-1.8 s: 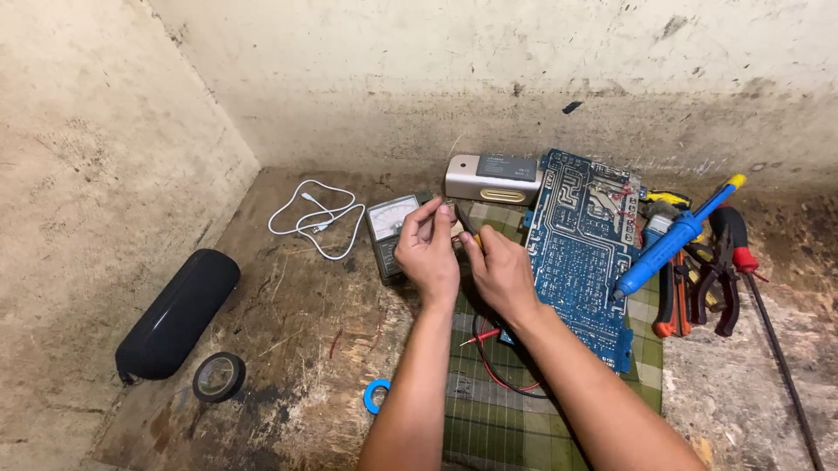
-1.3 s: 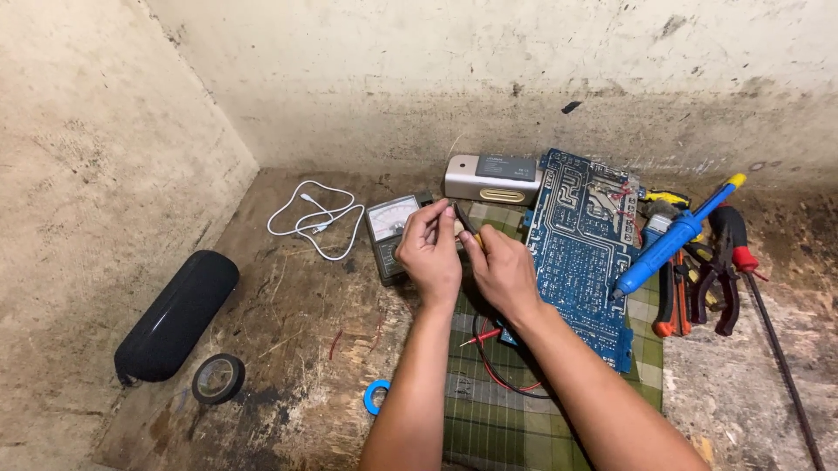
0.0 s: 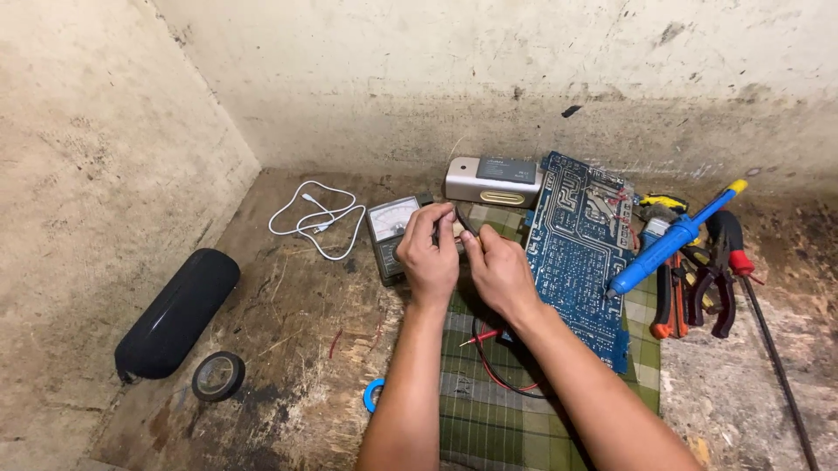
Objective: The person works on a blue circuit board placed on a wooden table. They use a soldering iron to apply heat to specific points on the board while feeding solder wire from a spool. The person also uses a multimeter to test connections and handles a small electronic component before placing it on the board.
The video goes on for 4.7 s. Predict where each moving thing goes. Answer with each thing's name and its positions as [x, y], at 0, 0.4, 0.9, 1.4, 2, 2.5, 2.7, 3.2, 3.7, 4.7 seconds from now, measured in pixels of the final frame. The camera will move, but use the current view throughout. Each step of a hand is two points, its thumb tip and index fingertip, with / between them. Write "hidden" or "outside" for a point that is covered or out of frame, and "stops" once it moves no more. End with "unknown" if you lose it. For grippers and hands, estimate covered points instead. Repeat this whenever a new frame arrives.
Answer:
yellow-handled pliers: [469, 228] [497, 220] [608, 259] [714, 295] [711, 288] [717, 282] [716, 282] [713, 281] [718, 280] [737, 312]
small green electronic component: [453, 207] [451, 209] [433, 202] hidden hidden hidden hidden hidden hidden [345, 270]
left hand: [445, 213]/[450, 210] [444, 212]/[447, 207] [425, 211]/[424, 204] [489, 282]/[499, 275] [482, 291]/[486, 285] [489, 279]/[484, 284] [449, 256]/[449, 251] [329, 272]/[326, 267] [377, 237]/[354, 243] [488, 256]/[487, 249]
right hand: [465, 238]/[480, 257] [486, 223]/[494, 248] [668, 237]/[657, 246] [700, 304]/[719, 299] [697, 298]/[714, 292] [700, 296]/[719, 292] [702, 296]/[722, 288] [698, 295]/[719, 288] [698, 296]/[731, 276] [581, 349]/[574, 308]

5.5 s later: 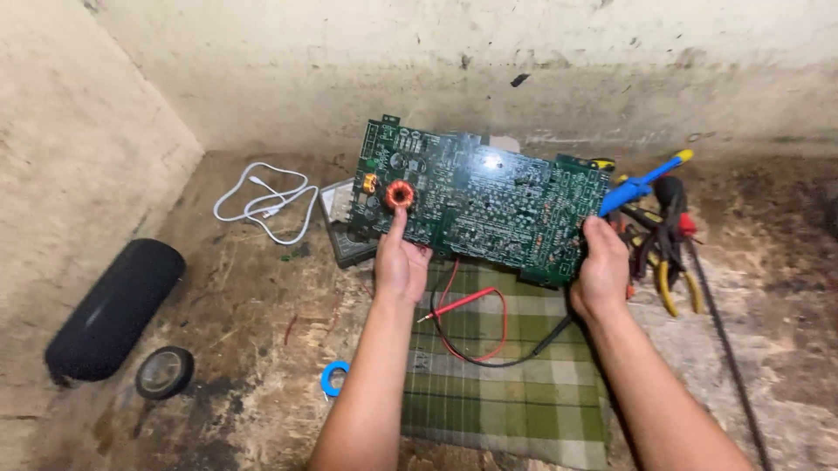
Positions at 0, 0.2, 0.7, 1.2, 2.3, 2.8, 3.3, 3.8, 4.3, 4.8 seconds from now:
left hand: [399, 216]/[406, 219] [397, 216]/[408, 213] [385, 218]/[399, 214] [380, 214]/[403, 209] [368, 214]/[370, 217] [411, 215]/[414, 216] [410, 216]/[407, 214] [379, 212]/[376, 213] [377, 211]/[383, 210] [371, 227]/[391, 219]
right hand: [592, 215]/[584, 213] [580, 222]/[580, 212] [578, 228]/[597, 212] [583, 230]/[599, 208] [574, 229]/[592, 206] [573, 226]/[594, 204] [573, 227]/[597, 203] [577, 230]/[595, 210] [579, 227]/[599, 207] [587, 220]/[605, 198]

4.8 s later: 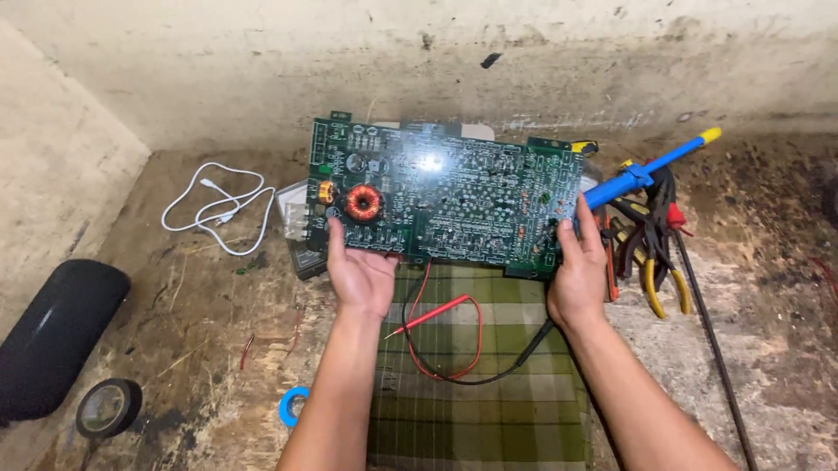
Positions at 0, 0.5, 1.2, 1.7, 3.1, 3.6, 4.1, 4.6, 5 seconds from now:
blue and green circuit board: [443, 194] [441, 193] [441, 196] [445, 196] [458, 188] [517, 175] [537, 226] [473, 195] [487, 200]
left hand: [329, 234]/[354, 222] [327, 216]/[343, 224] [329, 219]/[347, 225] [336, 232]/[357, 221] [355, 221]/[377, 208] [356, 223]/[378, 257] [356, 221]/[369, 219] [349, 233]/[358, 219] [361, 234]/[376, 230]
right hand: [565, 220]/[586, 194] [576, 220]/[586, 194] [578, 220]/[584, 194] [575, 219]/[585, 192] [582, 216]/[579, 220] [653, 215]/[643, 232] [691, 270]/[683, 260] [645, 215]/[610, 212] [602, 214]/[602, 211]

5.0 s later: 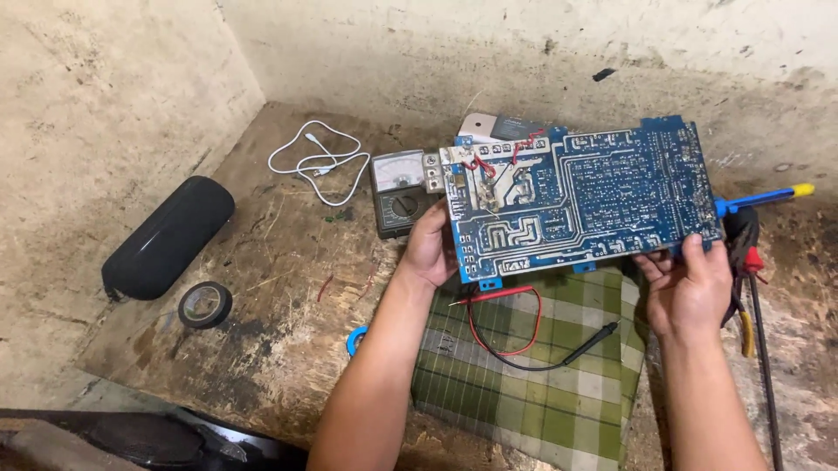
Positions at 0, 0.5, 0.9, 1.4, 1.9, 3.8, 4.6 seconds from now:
blue and green circuit board: [579, 200] [486, 153] [479, 124] [484, 116] [539, 187] [546, 215] [546, 215]
blue solder wire spool: [356, 341] [356, 341] [356, 341] [356, 341] [356, 341] [365, 293] [524, 260]
red multimeter probe: [495, 294] [495, 294] [456, 320] [434, 339] [409, 361] stops
black multimeter probe: [591, 344] [591, 344] [592, 338] [518, 355] hidden [476, 427] [476, 427]
left hand: [461, 203]/[476, 203] [390, 188]/[411, 173] [364, 190]/[381, 163] [398, 202]/[390, 176] [501, 276]/[488, 246] [352, 264]/[384, 274] [553, 268]/[542, 250]
right hand: [691, 234]/[690, 233] [622, 254]/[599, 229] [480, 331]/[474, 294] [389, 381]/[378, 350] [546, 438]/[528, 402] outside [565, 283]/[582, 268]

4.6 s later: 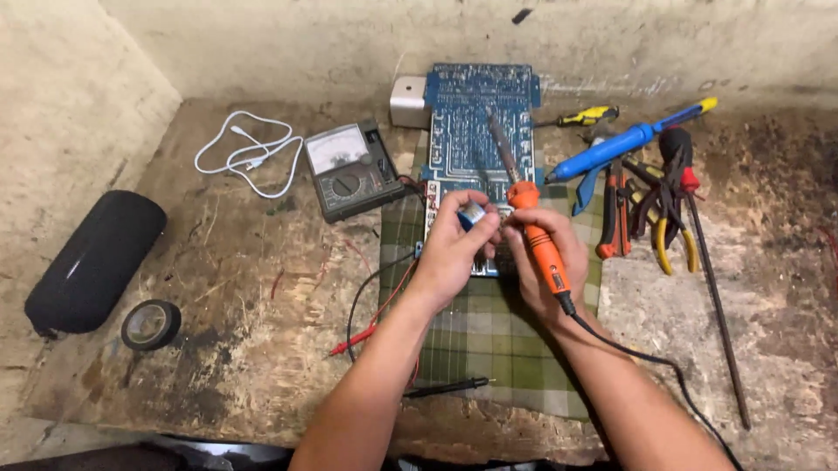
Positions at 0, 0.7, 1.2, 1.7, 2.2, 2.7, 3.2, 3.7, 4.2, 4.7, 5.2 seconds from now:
blue solder wire spool: [473, 217] [427, 233] [447, 241] [453, 242] [443, 231] [445, 227] [445, 229] [449, 234] [452, 236] [456, 235] [449, 227]
orange soldering iron: [529, 212] [619, 207] [587, 222] stops
left hand: [496, 218]/[485, 202] [448, 229]/[447, 224] [448, 240]/[453, 239] [456, 243]/[457, 233] [449, 240]/[447, 226] [446, 253]/[442, 212] [446, 249]/[447, 211] [454, 256]/[454, 219] [458, 258]/[455, 223] [463, 255]/[459, 222] [460, 246]/[451, 212]
right hand: [507, 230]/[519, 211] [658, 188]/[619, 198] [613, 196]/[589, 214] [606, 200]/[587, 218] [607, 202]/[582, 210] stops

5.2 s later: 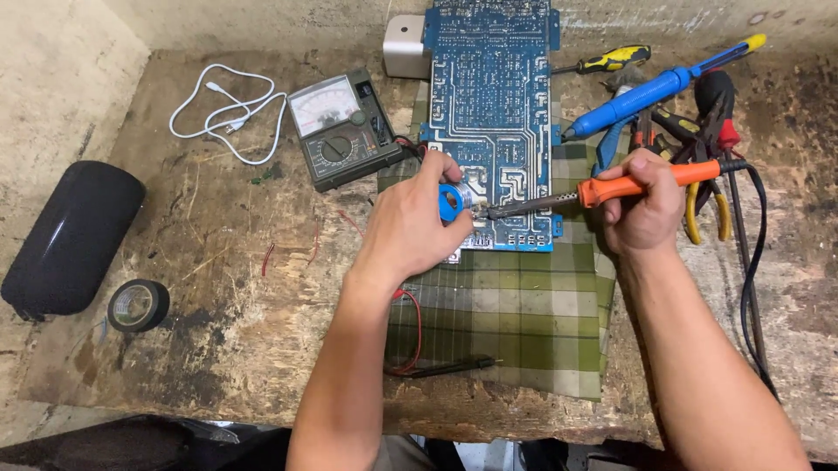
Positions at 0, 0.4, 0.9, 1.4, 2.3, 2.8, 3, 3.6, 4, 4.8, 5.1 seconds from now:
left hand: [465, 220]/[453, 181] [464, 223]/[453, 184] [470, 224]/[459, 186] [468, 224]/[456, 184] [468, 217]/[460, 181] [467, 217]/[473, 178] [470, 216]/[476, 179] [473, 214]/[477, 176] [476, 215]/[473, 176] [474, 220]/[472, 183] [473, 205]/[463, 168]

